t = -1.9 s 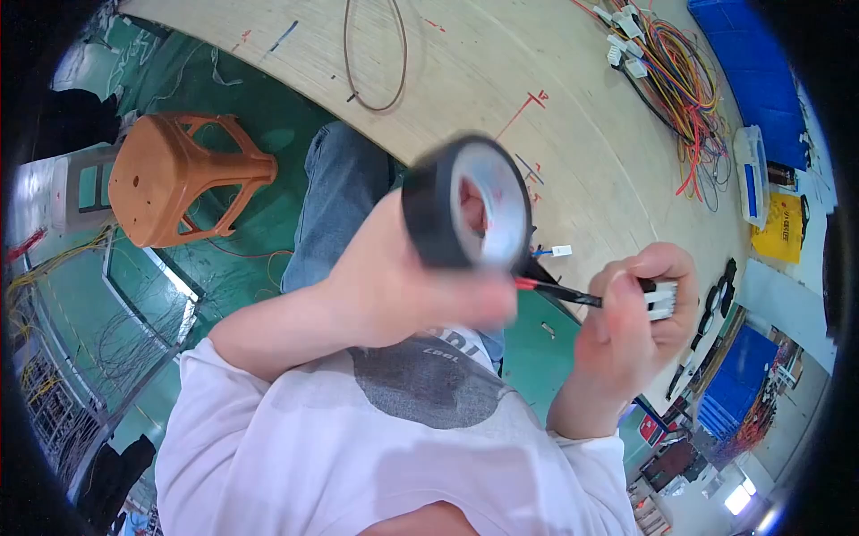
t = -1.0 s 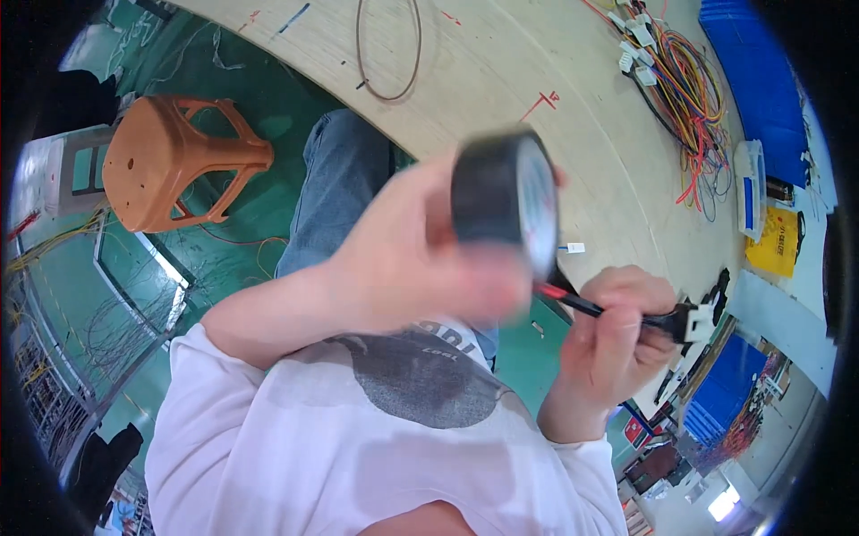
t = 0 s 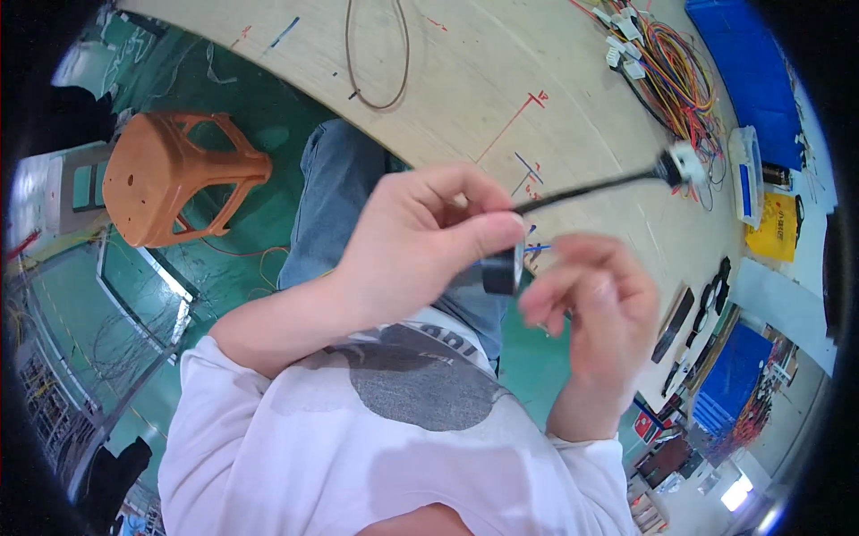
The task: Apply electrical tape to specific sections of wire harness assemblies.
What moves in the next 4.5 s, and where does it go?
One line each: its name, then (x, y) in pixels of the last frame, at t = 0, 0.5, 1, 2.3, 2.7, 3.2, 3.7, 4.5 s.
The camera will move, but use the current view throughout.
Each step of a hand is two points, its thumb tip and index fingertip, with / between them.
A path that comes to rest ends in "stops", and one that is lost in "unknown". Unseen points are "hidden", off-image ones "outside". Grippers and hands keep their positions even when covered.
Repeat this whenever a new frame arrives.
black electrical tape roll: (503, 268) (504, 272) (514, 197) (494, 211) (514, 223) (514, 363) (501, 280) (638, 207)
multicolored wire harness with white connectors: (564, 196) (564, 214) (610, 272) (586, 292) (572, 280) (584, 263) (567, 219) (260, 271)
left hand: (518, 228)/(511, 223) (515, 245)/(522, 220) (538, 266)/(541, 216) (532, 315)/(539, 197) (507, 282)/(476, 173) (487, 389)/(512, 308) (486, 247)/(500, 234) (193, 188)/(205, 179)
right hand: (584, 277)/(563, 249) (611, 298)/(586, 280) (560, 271)/(574, 252) (658, 296)/(634, 293) (641, 278)/(631, 285) (651, 226)/(630, 246) (488, 290)/(496, 258) (629, 209)/(637, 186)

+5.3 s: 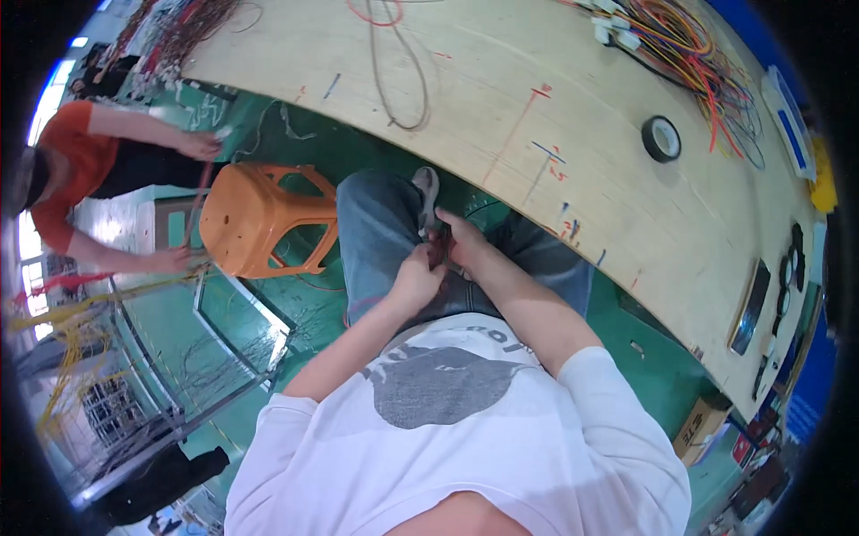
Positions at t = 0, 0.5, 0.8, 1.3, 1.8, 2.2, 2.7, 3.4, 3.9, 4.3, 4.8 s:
black electrical tape roll: (660, 138) (660, 138) (660, 138) (660, 138) (660, 138) (660, 138) (660, 138) (660, 138) (533, 206) (429, 282) (426, 286)
multicolored wire harness with white connectors: (438, 249) (371, 232) (386, 221) (415, 213) (425, 296) (424, 289) (417, 288) (434, 279) (420, 284) (403, 295) (399, 297)
left hand: (443, 265)/(437, 250) (371, 308)/(397, 326) (397, 287)/(416, 305) (441, 233)/(457, 259) (464, 255)/(468, 269) (418, 255)/(437, 215) (371, 276)/(389, 229) (417, 269)/(418, 261) (408, 266)/(412, 272) (402, 271)/(410, 270) (400, 275)/(402, 270)
right hand: (443, 208)/(434, 220) (329, 291)/(324, 292) (451, 186)/(460, 137) (604, 232)/(563, 213) (445, 263)/(426, 253) (439, 264)/(443, 261) (446, 281)/(447, 283) (473, 258)/(465, 236) (572, 217)/(579, 195) (463, 306)/(463, 284) (457, 306)/(444, 276)

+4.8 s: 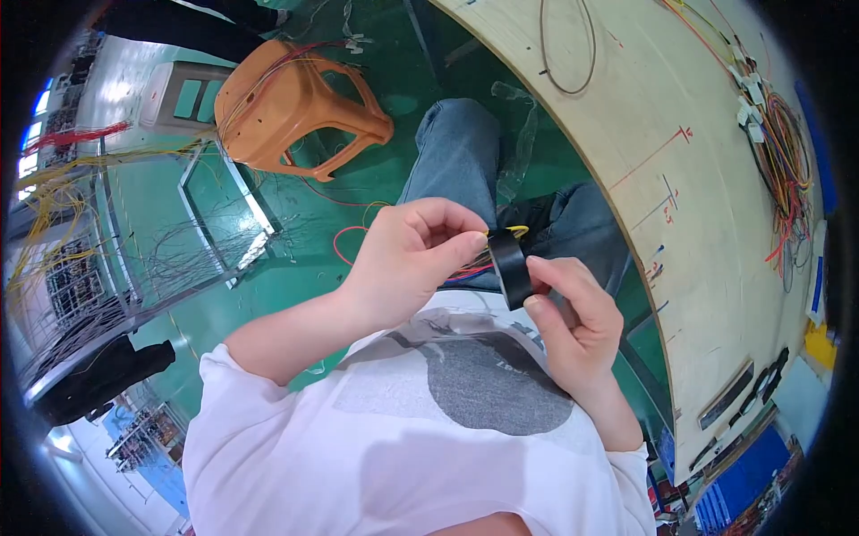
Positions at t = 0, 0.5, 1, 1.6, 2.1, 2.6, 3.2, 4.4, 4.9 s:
black electrical tape roll: (510, 268) (502, 273) (494, 260) (479, 199) (507, 253) (518, 273) (549, 350) (726, 239) (726, 239)
multicolored wire harness with white connectors: (470, 267) (500, 257) (497, 242) (509, 244) (449, 323) (495, 234) (493, 277) (478, 237) (477, 233)
left hand: (482, 242)/(483, 235) (482, 268)/(484, 260) (485, 251)/(485, 240) (475, 257)/(484, 257) (499, 272)/(518, 268) (503, 267)/(502, 264) (511, 330)/(506, 336) (490, 130)/(487, 63) (490, 214)/(478, 184)
right hand: (532, 301)/(537, 266) (509, 269)/(508, 239) (511, 252)/(510, 227) (492, 162)/(502, 145) (547, 248)/(539, 200) (507, 281)/(509, 265) (541, 372)/(546, 366) (508, 209)/(497, 198) (532, 190)/(521, 188)

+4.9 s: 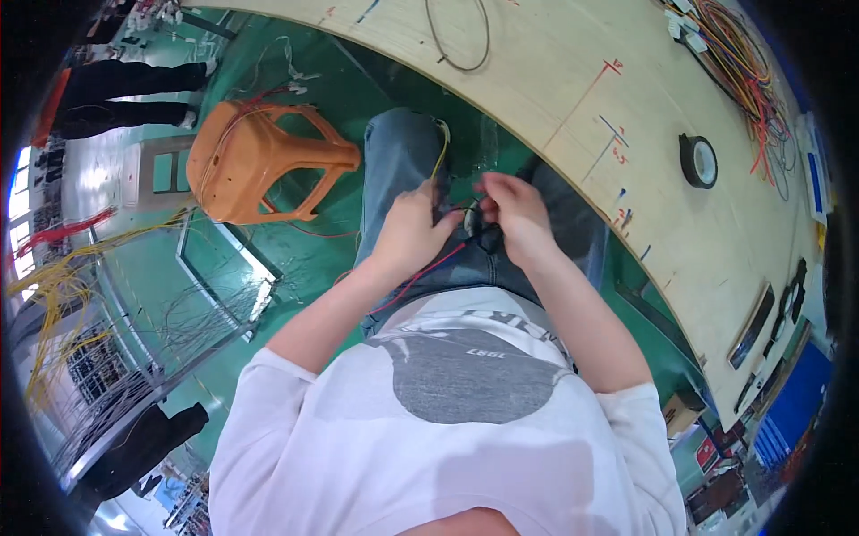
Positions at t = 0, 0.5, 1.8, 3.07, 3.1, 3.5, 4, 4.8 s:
multicolored wire harness with white connectors: (450, 234) (438, 224) (446, 249) (136, 290) (125, 308) (109, 178) hidden (163, 182)
left hand: (456, 213)/(439, 187) (430, 207)/(433, 209) (433, 194)/(426, 191) (32, 225)/(50, 226) unknown
right hand: (491, 178)/(482, 179) (467, 148)/(456, 151) (485, 215)/(476, 219) (112, 260)/(113, 224) (93, 276)/(100, 250) (27, 281)/(62, 309) unknown

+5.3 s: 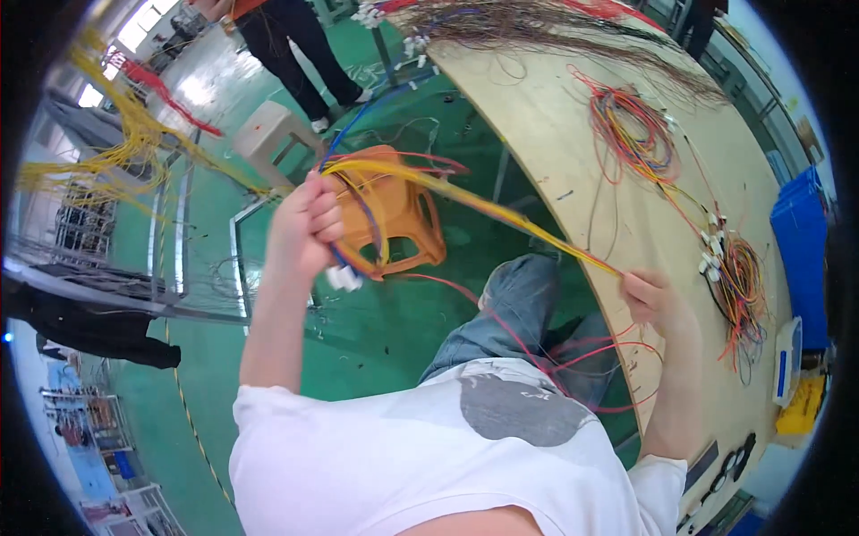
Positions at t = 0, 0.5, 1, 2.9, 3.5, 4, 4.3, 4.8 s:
multicolored wire harness with white connectors: (389, 194) (481, 328) (382, 243) (262, 151) (395, 211) (354, 147) (463, 270) (365, 190)
left hand: (321, 171)/(327, 189) (462, 327)/(458, 337) (334, 205)/(335, 225) (261, 116)/(270, 117) (324, 119)/(323, 156) (326, 140)/(335, 149) (468, 233)/(466, 249) (336, 169)/(345, 179)
right hand: (628, 281)/(622, 295) (537, 343)/(540, 344) (608, 275)/(606, 292) (721, 327)/(726, 295) (482, 260)/(475, 262) (561, 285)/(560, 294) (494, 231)/(513, 240) (616, 274)/(611, 280)

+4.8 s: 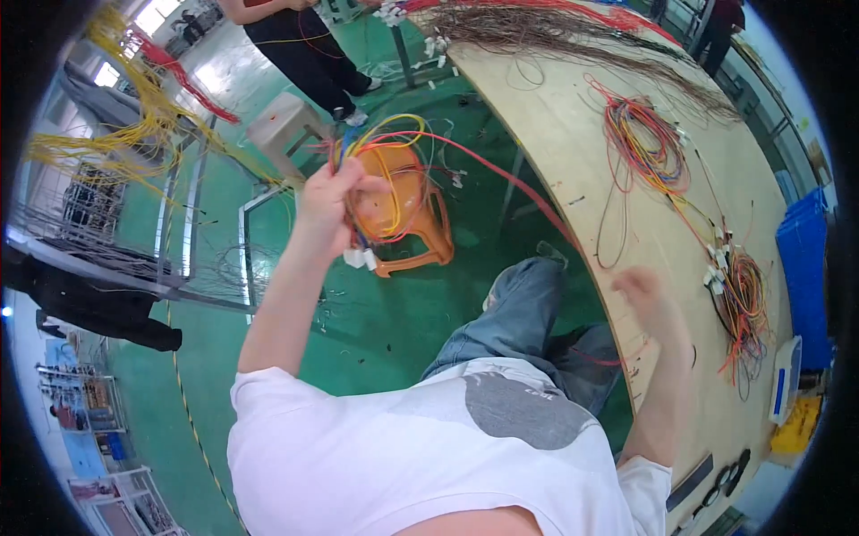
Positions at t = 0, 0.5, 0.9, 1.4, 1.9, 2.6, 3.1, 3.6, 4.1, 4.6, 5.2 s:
multicolored wire harness with white connectors: (383, 181) (513, 279) (574, 303) (572, 256) (597, 256) (619, 239) (619, 259) (623, 311) (655, 334) (614, 330) (751, 277)
left hand: (356, 157)/(363, 168) (505, 285)/(500, 288) (557, 316)/(574, 279) (560, 231)/(557, 227) (583, 268)/(581, 248) (593, 279)/(610, 243) (601, 283)/(609, 254) (618, 292)/(600, 296) (649, 300)/(633, 331) (606, 303)/(584, 315) (727, 323)/(736, 312)
right hand: (624, 280)/(620, 286) (562, 276)/(575, 279) (568, 273)/(569, 280) (569, 290)/(566, 276) (584, 306)/(596, 296) (622, 261)/(631, 255) (645, 279)/(647, 284) (666, 296)/(661, 291) (752, 255)/(736, 250) (693, 311)/(686, 316) (679, 364)/(675, 362)

